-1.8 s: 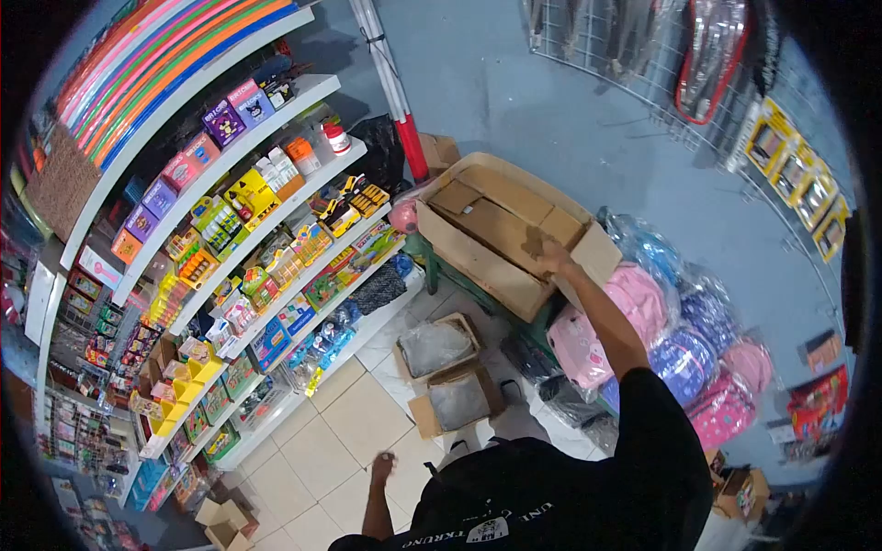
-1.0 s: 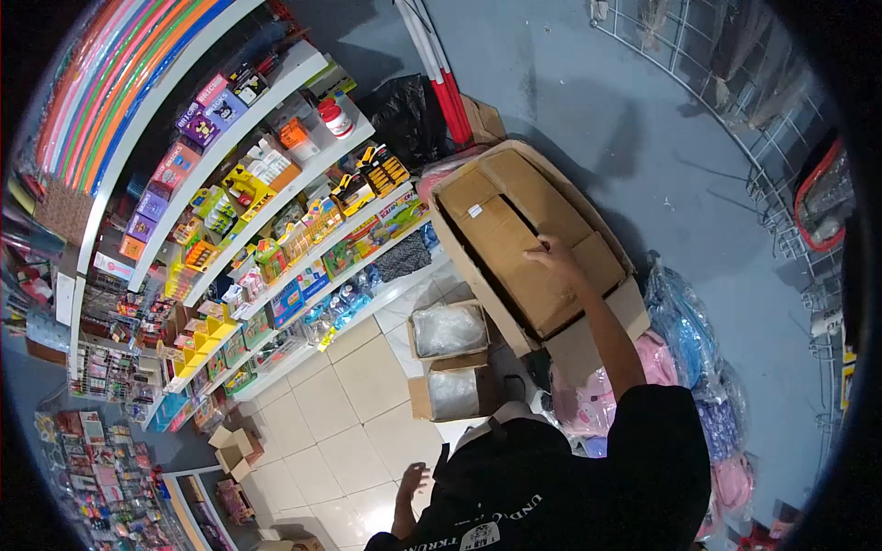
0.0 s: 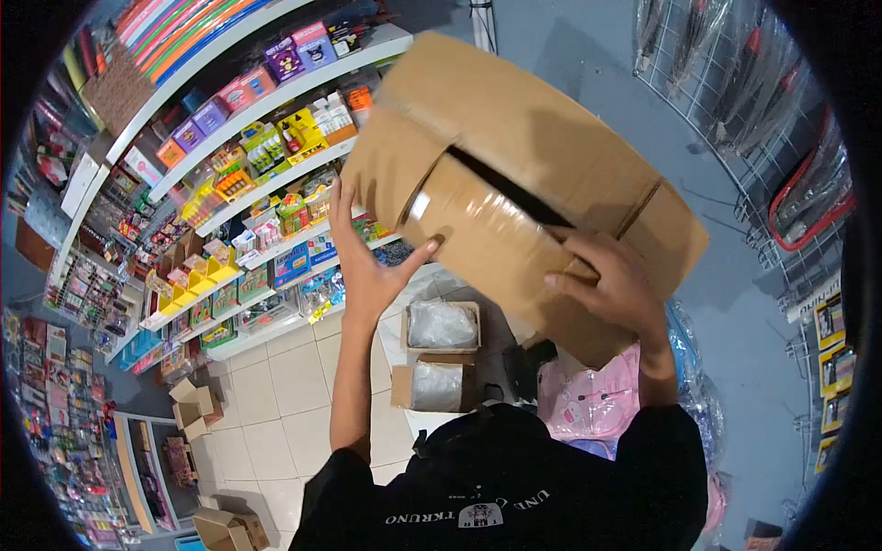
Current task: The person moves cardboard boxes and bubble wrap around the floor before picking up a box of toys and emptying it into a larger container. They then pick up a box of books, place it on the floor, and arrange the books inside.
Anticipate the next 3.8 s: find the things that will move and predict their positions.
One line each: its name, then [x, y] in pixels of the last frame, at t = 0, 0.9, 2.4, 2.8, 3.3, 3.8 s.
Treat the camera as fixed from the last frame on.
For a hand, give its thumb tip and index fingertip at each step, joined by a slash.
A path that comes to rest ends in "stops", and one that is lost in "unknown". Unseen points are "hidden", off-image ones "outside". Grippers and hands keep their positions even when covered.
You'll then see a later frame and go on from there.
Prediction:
taped cardboard box with green print: [517, 193] [300, 446] [176, 498] [154, 473] stops
left hand: [424, 239]/[358, 187] [243, 506]/[244, 495] [193, 509]/[195, 507] [183, 531]/[194, 531] [187, 485]/[193, 473] [179, 494]/[189, 488]
right hand: [557, 279]/[563, 250] [398, 467]/[388, 466] [143, 450]/[152, 449] [129, 427]/[139, 433] [125, 409]/[128, 420] [134, 422]/[136, 426]

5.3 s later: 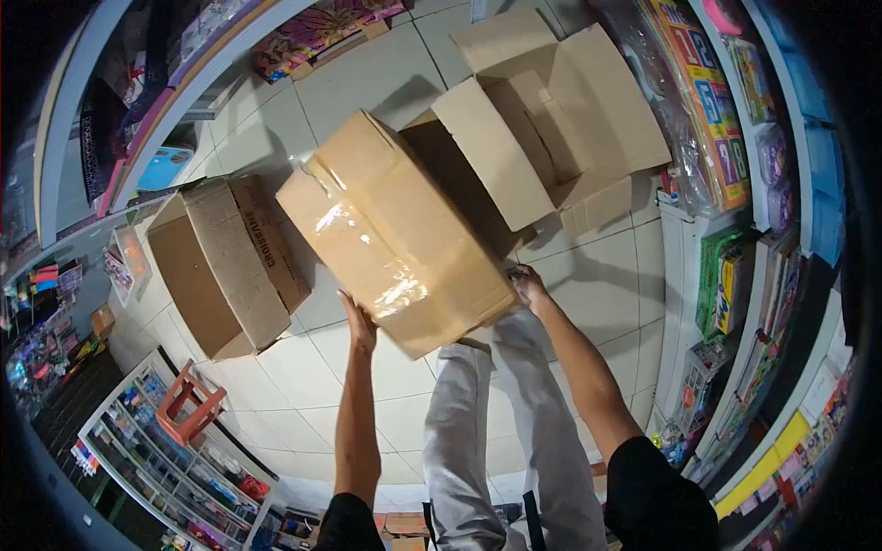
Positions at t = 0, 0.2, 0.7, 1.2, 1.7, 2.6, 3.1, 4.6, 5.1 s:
taped cardboard box with green print: [400, 237] [397, 233] [410, 221] [486, 179] [550, 131] [561, 117] stops
small cardboard box with red side: [549, 124] [549, 124] [572, 141] [664, 323] [645, 363] [607, 361] [617, 390] [598, 266] [602, 274]
left hand: [343, 294]/[357, 282] [373, 291]/[349, 285] [397, 279]/[364, 261] [480, 237]/[441, 206] [550, 159]/[515, 123] [566, 324]/[558, 290] [605, 337]/[577, 334] [572, 279]/[544, 255] [508, 393]/[491, 349]
right hand: [514, 275]/[511, 269] [517, 231]/[531, 213] [550, 211]/[559, 203] [591, 431]/[595, 434] [592, 440]/[598, 438] [607, 442]/[619, 431] [685, 350]/[690, 354] [605, 315]/[604, 313] [542, 476]/[540, 471]

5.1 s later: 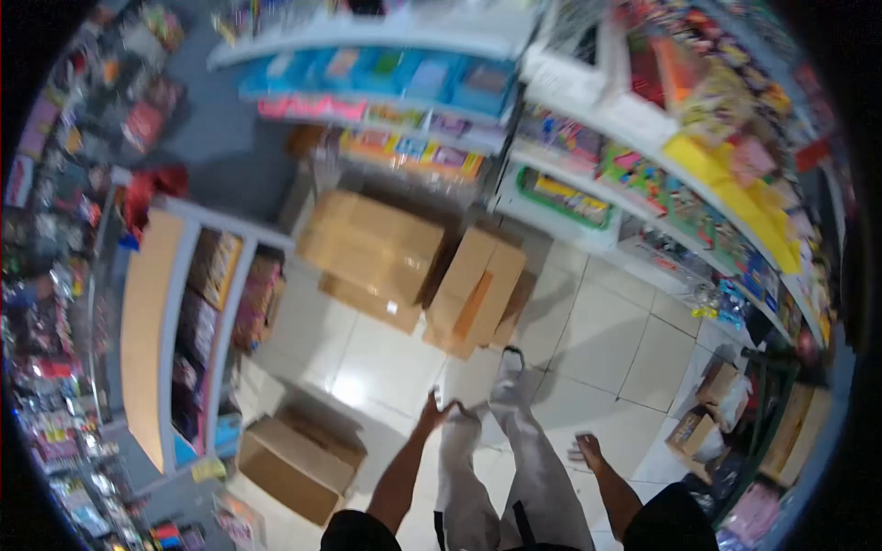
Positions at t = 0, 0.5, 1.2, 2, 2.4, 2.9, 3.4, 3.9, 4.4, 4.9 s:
large open cardboard box with yellow label: hidden [799, 432] [799, 432] [799, 432] [799, 432] [802, 431] [796, 424] [787, 433] [777, 441] [773, 470]
black bubble wrap: hidden hidden hidden hidden [812, 443] [812, 443] [811, 430] [812, 431] [806, 434] [804, 464]
left hand: [457, 403]/[433, 390] [435, 498]/[425, 490] [678, 489]/[673, 477] [753, 433]/[748, 427] [746, 431]/[739, 427] [759, 457]/[754, 451] [777, 423]/[773, 419] [804, 429]/[800, 424] [799, 444]/[798, 438] unknown
right hand: [576, 436]/[577, 436] outside outside [686, 538]/[681, 535] [766, 504]/[764, 507] [794, 480]/[790, 486] [782, 474]/[783, 481] [780, 481]/[775, 486] [782, 495]/[778, 497] [756, 496]/[757, 494]

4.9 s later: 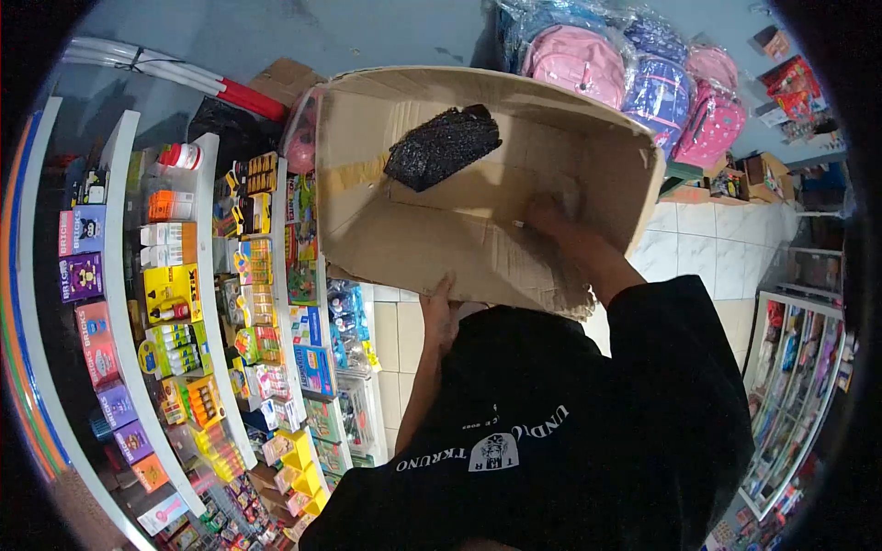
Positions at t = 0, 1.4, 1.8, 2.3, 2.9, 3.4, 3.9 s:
large open cardboard box with yellow label: [485, 190] [424, 305] [378, 371] [376, 424] [399, 475] [422, 474] [429, 470]
black bubble wrap: [442, 146] [391, 336] [358, 403] [371, 459] [395, 499] [415, 497] [422, 491]
small orange and white packaged item: hidden [386, 327] [311, 427] [309, 427] [281, 366] [275, 378] [275, 380]
left hand: [451, 278]/[441, 269] [440, 394]/[443, 385] [409, 442]/[410, 437] [419, 470]/[420, 463] [440, 486]/[440, 482] [458, 473]/[459, 466] [466, 467]/[468, 461]
right hand: [535, 219]/[532, 207] [387, 318]/[391, 329] [311, 421]/[310, 423] [303, 421]/[306, 421] [284, 372]/[284, 368] [277, 384]/[279, 379] [278, 385]/[276, 383]

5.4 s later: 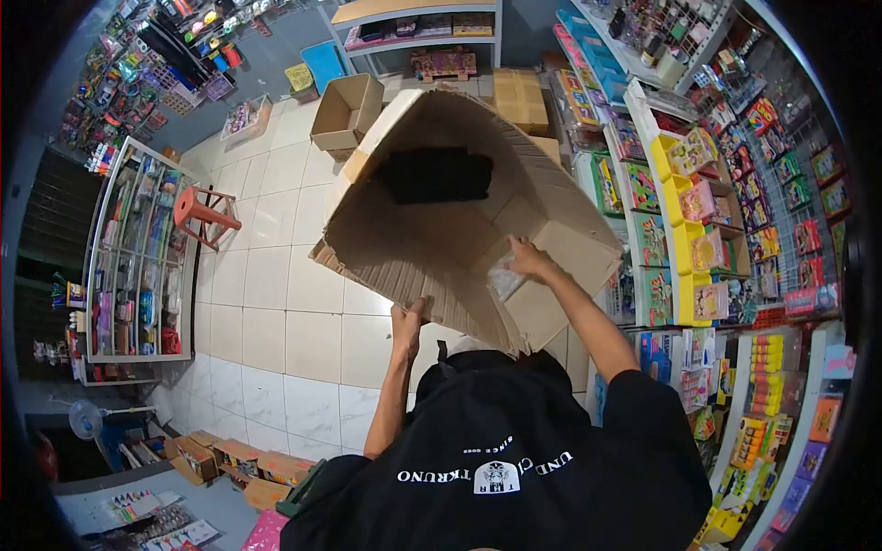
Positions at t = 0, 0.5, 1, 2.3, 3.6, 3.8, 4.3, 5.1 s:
large open cardboard box with yellow label: [466, 220] [442, 155] [373, 154] [281, 149] [272, 156] [302, 134] [348, 114] [350, 116]
open brown cardboard box with dark lettering: [347, 114] [347, 114] [347, 114] [347, 114] [373, 103] [386, 109] [390, 124] [403, 132]
black bubble wrap: [434, 175] [455, 125] [396, 222] [318, 172] [305, 174] [325, 156] [352, 142] [357, 146]
clear plastic wrap piece: [506, 278] [493, 210] hidden [346, 168] [321, 183] [334, 172] [338, 154] [345, 151]
left hand: [425, 299]/[428, 297] [399, 213]/[398, 210] [361, 195]/[364, 199] [269, 164]/[271, 170] [251, 166]/[251, 174] [271, 135]/[272, 140] [320, 102]/[316, 105] [334, 135]/[336, 136]
right hand: [506, 262]/[511, 237] [456, 119]/[450, 120] [404, 160]/[400, 164] [341, 90]/[347, 90] [401, 108]/[407, 106] [416, 122]/[423, 119] [402, 153]/[410, 154] [408, 164]/[418, 165]

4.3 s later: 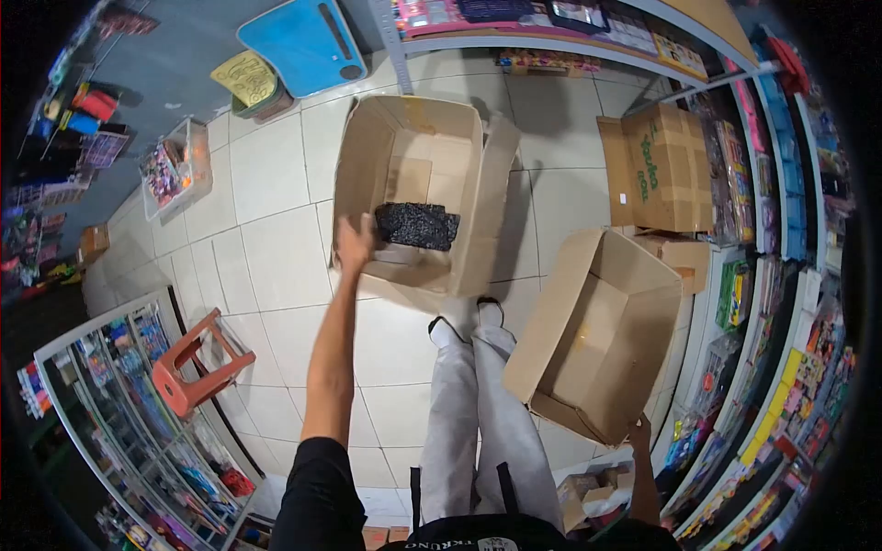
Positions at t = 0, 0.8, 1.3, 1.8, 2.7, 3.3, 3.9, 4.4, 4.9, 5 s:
large open cardboard box with yellow label: [416, 197] [415, 189] [415, 189] [406, 180] [392, 187] stops
open brown cardboard box with dark lettering: [595, 335] [604, 332] [604, 335] [611, 355] [627, 330] [324, 410] [368, 365] [381, 343] [387, 368] [387, 368]
black bubble wrap: [416, 226] [419, 220] [421, 220] [404, 209] stops
clear plastic wrap piece: [397, 255] [399, 232] [407, 237] [397, 227] [393, 229] [393, 229] [393, 229] [393, 229] [393, 229] hidden
left hand: [370, 217]/[352, 213] [425, 285]/[427, 282] [439, 275]/[440, 273] [436, 261]/[429, 259] [537, 390]/[525, 360] [367, 489]/[382, 499] [400, 420]/[401, 419] [417, 379]/[421, 378] [450, 490]/[446, 480] [457, 514]/[456, 504]
right hand: [629, 421]/[632, 410] [626, 421]/[632, 410] [621, 422]/[626, 413] [608, 446]/[613, 437] [625, 440]/[630, 430] [573, 418]/[569, 409] [616, 407]/[610, 408] [615, 401]/[608, 401] [596, 442]/[592, 439] [583, 452]/[582, 450]

